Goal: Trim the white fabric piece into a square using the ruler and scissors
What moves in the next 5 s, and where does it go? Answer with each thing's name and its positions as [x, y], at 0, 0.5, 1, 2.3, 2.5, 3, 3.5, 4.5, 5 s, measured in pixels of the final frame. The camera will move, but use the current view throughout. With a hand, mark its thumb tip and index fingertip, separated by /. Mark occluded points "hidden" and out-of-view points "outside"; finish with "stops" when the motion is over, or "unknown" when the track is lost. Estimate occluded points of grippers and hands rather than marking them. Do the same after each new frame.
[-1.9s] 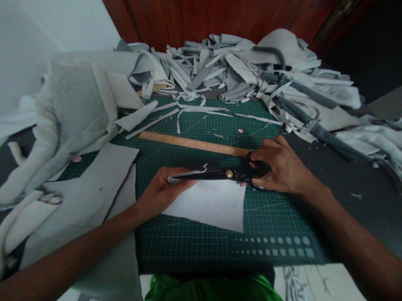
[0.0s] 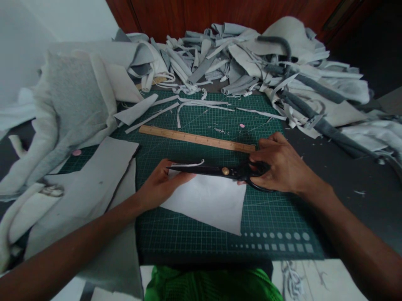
black tailor scissors: [226, 171] [226, 172] [243, 140] [241, 157] [241, 159] [240, 161] [239, 163] [239, 158] [241, 158]
white fabric piece: [207, 198] [207, 198] [205, 192] [200, 175] [200, 176] [200, 177] [201, 177] [201, 180] [202, 180]
left hand: [196, 174]/[198, 179] [196, 176]/[198, 168] [194, 167]/[200, 172] [175, 164]/[191, 165] [166, 177]/[191, 171] [170, 176]/[193, 176] [168, 176]/[192, 174] [180, 159]/[177, 156] [184, 156]/[190, 160]
right hand: [244, 174]/[258, 172] [242, 173]/[259, 173] [249, 156]/[268, 159] [254, 162]/[264, 147] [254, 163]/[265, 146] [255, 161]/[259, 142] [255, 162]/[260, 144] [254, 160]/[263, 150] [251, 170]/[264, 160]

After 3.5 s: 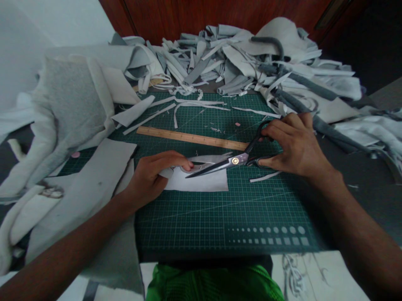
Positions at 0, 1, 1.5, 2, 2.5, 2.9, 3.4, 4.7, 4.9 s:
left hand: [165, 175]/[188, 173] [177, 158]/[173, 156] [180, 155]/[187, 159] [180, 153]/[188, 155] stops
right hand: [250, 159]/[255, 142] [249, 158]/[258, 147] [247, 167]/[259, 158] [246, 168]/[258, 158] [247, 166]/[259, 157] [246, 166]/[257, 157] [247, 165]/[258, 157] [251, 160]/[263, 159] [251, 158]/[262, 158]

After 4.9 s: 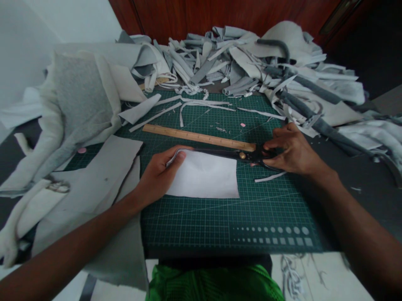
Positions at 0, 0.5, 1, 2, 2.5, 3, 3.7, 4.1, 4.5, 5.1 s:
black tailor scissors: [242, 155] [251, 126] [248, 129] [249, 126] [250, 125] [248, 126] [248, 125] [248, 125] [248, 124] [256, 124]
white fabric piece: [203, 176] [204, 175] [208, 186] [212, 209] [212, 209] [212, 209] [209, 186] [206, 179] [205, 179] [201, 181]
left hand: [188, 151]/[194, 152] [188, 157]/[194, 152] [189, 163]/[197, 165] [192, 163]/[203, 151] [182, 147]/[186, 132] [200, 185]/[207, 171] [194, 163]/[194, 165] [191, 157]/[192, 156] [189, 157]/[193, 155] [183, 160]/[194, 155]
right hand: [256, 158]/[267, 158] [269, 136]/[278, 141] [267, 138]/[276, 143] [265, 138]/[274, 143] [265, 136]/[272, 140] [262, 136]/[270, 138] [264, 134]/[270, 138] [264, 135]/[271, 138] [265, 135]/[271, 137] [269, 135]/[278, 140]

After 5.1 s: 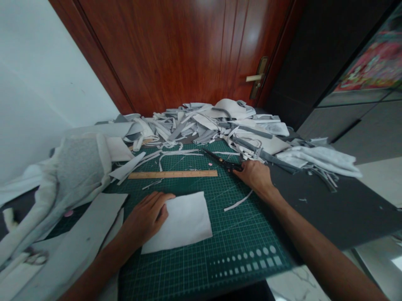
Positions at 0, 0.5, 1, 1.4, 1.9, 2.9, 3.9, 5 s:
white fabric piece: [178, 222] [178, 224] [161, 194] [128, 184] [156, 200] [184, 194] [186, 192] [185, 197]
left hand: [164, 205]/[174, 199] [166, 205]/[176, 198] [141, 185]/[148, 182] [121, 172]/[128, 174] [160, 174]/[168, 180] [179, 176]/[183, 178] [183, 183]/[188, 174] [193, 178]/[192, 176]
right hand: [234, 170]/[243, 172] [237, 173]/[248, 174] [241, 170]/[248, 170] [240, 168]/[247, 169] [239, 167]/[246, 170] [242, 171]/[244, 170] stops

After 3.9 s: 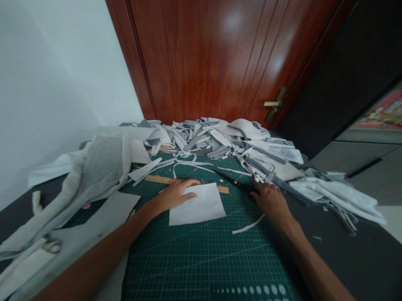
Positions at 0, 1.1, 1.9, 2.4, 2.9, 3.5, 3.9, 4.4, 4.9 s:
black tailor scissors: [237, 183] [236, 182] [239, 182] [244, 170] [236, 181] [230, 186] stops
white fabric piece: [197, 204] [198, 209] [200, 204] [193, 194] [192, 194] [193, 197] stops
left hand: [195, 194]/[199, 185] [207, 192]/[204, 189] [201, 184]/[202, 185] [195, 178]/[194, 180] [193, 177]/[192, 180] [196, 180]/[193, 183] stops
right hand: [254, 192]/[255, 190] [253, 191]/[256, 191] [254, 191]/[259, 193] [249, 184]/[252, 181] [239, 192]/[242, 186] [236, 197]/[241, 189] [235, 196]/[241, 191] [235, 196]/[242, 191] [236, 196]/[244, 193]

